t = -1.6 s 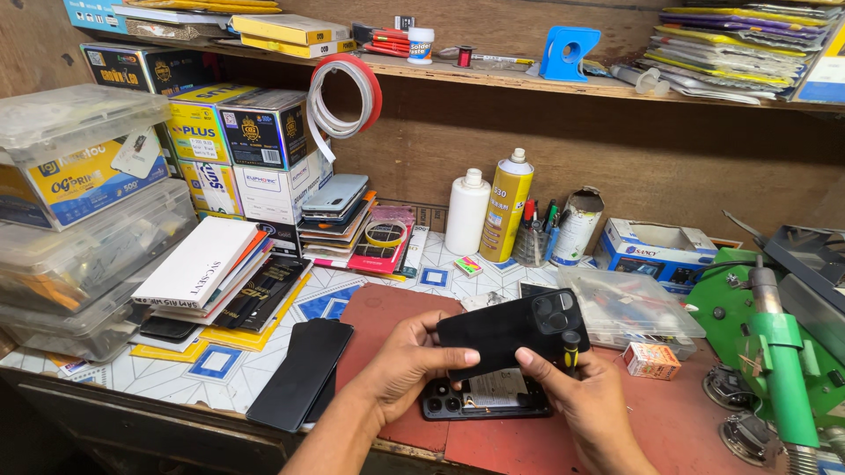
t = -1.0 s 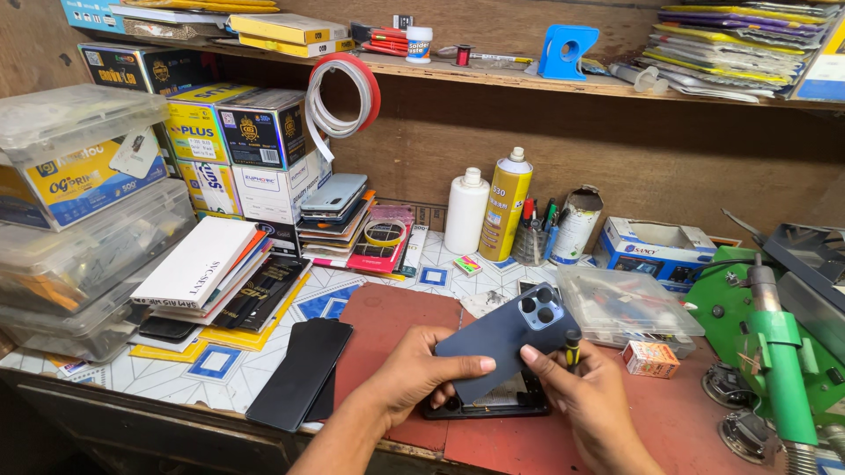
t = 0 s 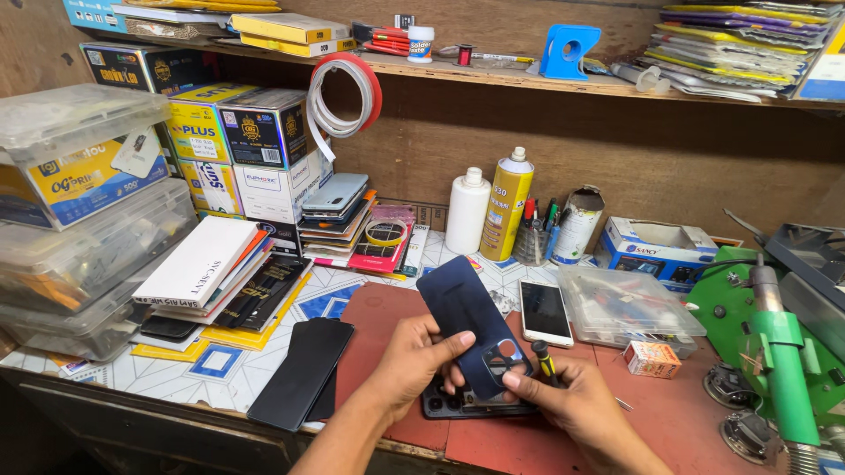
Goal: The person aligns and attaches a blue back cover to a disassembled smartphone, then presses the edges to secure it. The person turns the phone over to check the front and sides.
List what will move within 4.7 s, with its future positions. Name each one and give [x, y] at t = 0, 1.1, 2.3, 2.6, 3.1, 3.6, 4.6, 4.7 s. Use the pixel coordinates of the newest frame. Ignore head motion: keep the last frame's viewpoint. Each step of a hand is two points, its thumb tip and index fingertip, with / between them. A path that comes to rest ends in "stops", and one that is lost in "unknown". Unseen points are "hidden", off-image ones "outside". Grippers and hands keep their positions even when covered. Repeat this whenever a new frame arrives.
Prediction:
blue phone back cover: [473, 325] [509, 310] [505, 303] [502, 303] [510, 320] [501, 334] [483, 336] [477, 339]
yellow and black screwdriver: [547, 364] [550, 362] [546, 359] [547, 357] [557, 351] stops
left hand: [472, 336]/[472, 344] [488, 353]/[489, 362] [488, 359]/[490, 357] [488, 357]/[489, 354] [485, 365]/[482, 365] [470, 353]/[480, 352] [440, 307]/[444, 329] [448, 312]/[451, 330]
right hand: [517, 381]/[511, 381] [518, 381]/[516, 384] [510, 381]/[504, 356] [521, 367]/[509, 353] [524, 360]/[545, 318] [520, 359]/[539, 312] [527, 356]/[525, 349] [522, 365]/[532, 326]

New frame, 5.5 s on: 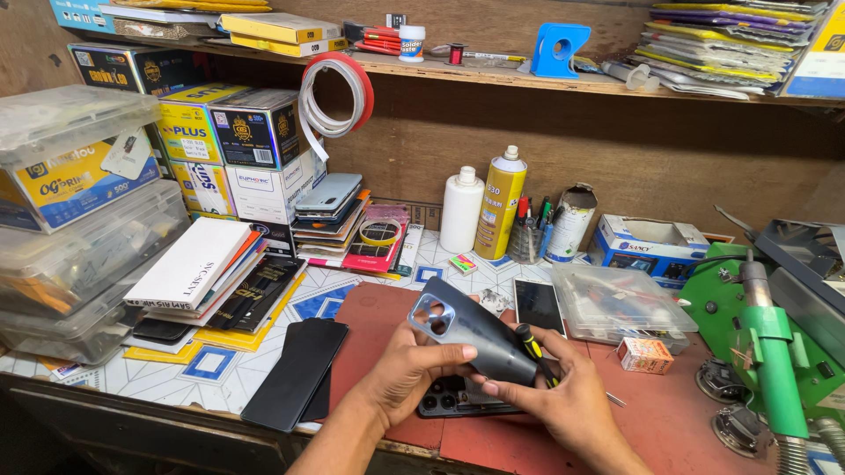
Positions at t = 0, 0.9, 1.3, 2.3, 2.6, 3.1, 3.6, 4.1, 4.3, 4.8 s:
blue phone back cover: [475, 335] [473, 343] [488, 347] [485, 385] [484, 384] [486, 385] [486, 382] [491, 370] [490, 368] [491, 356]
dark smartphone body: [481, 395] [481, 395] [481, 395] [484, 389] [483, 387] [485, 388] [486, 385] [491, 373] [490, 371] [491, 359]
yellow and black screwdriver: [537, 354] [531, 360] [548, 361] [540, 372] [543, 369] [544, 371] [546, 370] [554, 363] [559, 362] [563, 361]
left hand: [470, 349]/[471, 313] [479, 374]/[476, 319] [449, 323]/[455, 301] [428, 355]/[423, 356] [433, 361]/[428, 359] [445, 378]/[441, 362] [449, 362]/[433, 352] [443, 358]/[452, 330] [441, 353]/[453, 328] [447, 366]/[447, 320]
right hand: [491, 387]/[508, 332] [495, 401]/[501, 342] [511, 398]/[521, 329] [510, 418]/[508, 340] [517, 415]/[513, 341] [519, 418]/[519, 352] [514, 417]/[516, 342] [521, 382]/[529, 340] [529, 360]/[534, 334] [527, 379]/[535, 337]

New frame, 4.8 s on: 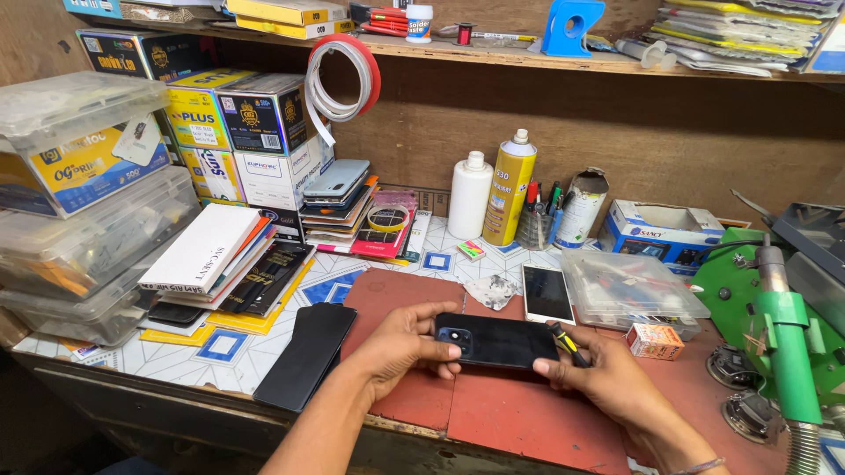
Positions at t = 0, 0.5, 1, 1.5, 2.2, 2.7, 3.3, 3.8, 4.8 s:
blue phone back cover: [499, 342] [501, 346] [503, 345] [492, 343] [499, 361] [507, 375] [504, 378] [491, 357] [489, 353]
dark smartphone body: [499, 344] [501, 347] [503, 346] [492, 344] [499, 362] [507, 377] [504, 379] [491, 359] [489, 356]
yellow and black screwdriver: [572, 347] [569, 348] [569, 347] [560, 348] [571, 338] [571, 332] [566, 332] [565, 337] [545, 348]
left hand: [454, 352]/[455, 306] [471, 373]/[464, 315] [489, 375]/[472, 318] [440, 306]/[454, 315] [466, 328]/[466, 332] [487, 340]/[487, 355] [501, 337]/[484, 364] [484, 317]/[468, 344] [500, 390]/[474, 328]
right hand: [535, 365]/[544, 324] [530, 372]/[538, 322] [530, 370]/[534, 321] [529, 365]/[529, 321] [548, 334]/[547, 363] [550, 331]/[539, 347] [545, 329]/[534, 347] [537, 336]/[531, 353] [512, 371]/[520, 333]

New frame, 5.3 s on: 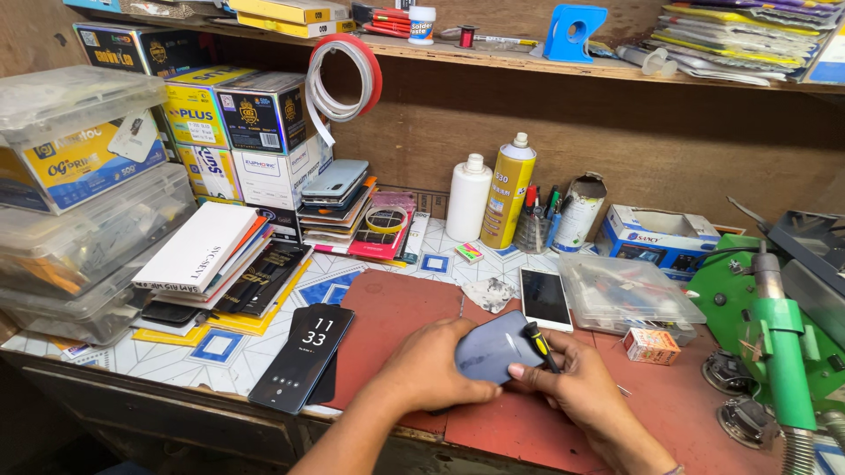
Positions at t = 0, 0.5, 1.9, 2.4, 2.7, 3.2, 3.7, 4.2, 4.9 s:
blue phone back cover: [486, 354] [505, 340] [500, 357] [516, 350] [513, 344] [502, 334] [501, 330] [505, 327] hidden
dark smartphone body: [486, 356] [505, 341] [500, 357] [516, 352] [513, 348] [502, 336] [501, 332] [505, 337] [500, 350]
yellow and black screwdriver: [544, 348] [576, 338] [580, 337] [595, 336] [575, 338] [566, 342] [568, 340] [573, 343] [565, 344]
left hand: [493, 397]/[471, 342] [492, 384]/[482, 313] [450, 325]/[465, 317] [456, 315]/[469, 341] [447, 323]/[459, 311] [473, 324]/[462, 312] [483, 324]/[466, 315] [486, 321]/[467, 336] [487, 328]/[442, 355]
right hand: [511, 366]/[516, 341] [549, 340]/[547, 341] [558, 326]/[558, 350] [571, 326]/[576, 352] [549, 337]/[538, 339] [532, 346]/[533, 353] [535, 342]/[531, 350] [548, 331]/[557, 372] [522, 370]/[550, 363]

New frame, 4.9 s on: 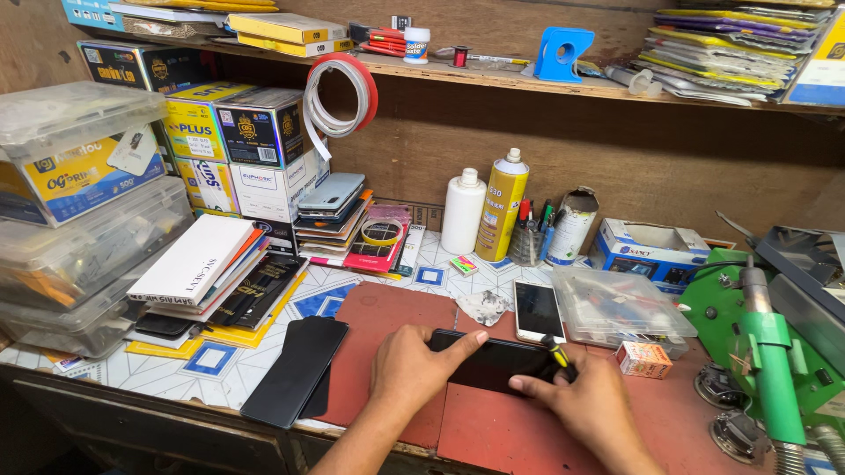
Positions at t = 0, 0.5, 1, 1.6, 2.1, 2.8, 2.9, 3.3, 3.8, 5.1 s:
dark smartphone body: [495, 363] [500, 361] [497, 357] [511, 343] [509, 350] [503, 352] stops
yellow and black screwdriver: [560, 358] [568, 349] [552, 362] [580, 352] [585, 350] [575, 351] [574, 352] [571, 351] stops
left hand: [482, 341]/[437, 368] [485, 334]/[437, 327] [524, 344]/[473, 291] [517, 378]/[447, 290] [469, 356]/[453, 302] [488, 381]/[444, 303] [485, 374]/[444, 303] [482, 373]/[444, 310] [500, 387]/[436, 305] [478, 372]/[440, 307]
right hand: [518, 384]/[546, 376] [547, 338]/[542, 363] [538, 342]/[530, 362] [564, 333]/[560, 356] [566, 335]/[563, 355] [555, 336]/[549, 356] [553, 337]/[549, 357] stops

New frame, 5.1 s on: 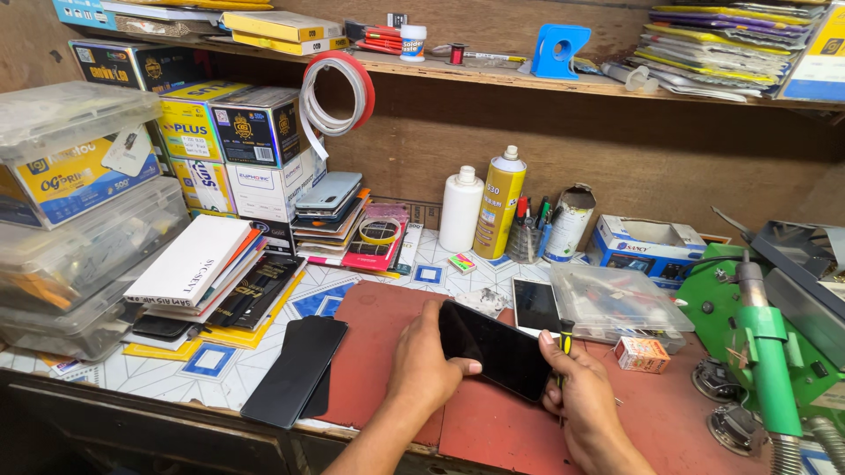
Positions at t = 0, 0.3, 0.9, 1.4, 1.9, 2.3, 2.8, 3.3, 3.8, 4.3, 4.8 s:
left hand: [477, 369]/[438, 305] [459, 352]/[433, 303] [430, 334]/[440, 308] [442, 325]/[443, 307] [445, 325]/[444, 310] [440, 333]/[447, 307] [432, 346]/[449, 312] [438, 349]/[446, 312] [440, 317]/[446, 327] [439, 305]/[428, 339] [440, 311]/[434, 335]
right hand: [547, 335]/[543, 358] [548, 334]/[555, 364] [545, 335]/[548, 362] [546, 335]/[551, 363] [547, 336]/[552, 364] [556, 331]/[557, 355] [556, 333]/[556, 343] [555, 333]/[557, 358] [550, 336]/[558, 360] [547, 336]/[540, 356] [550, 335]/[549, 358]

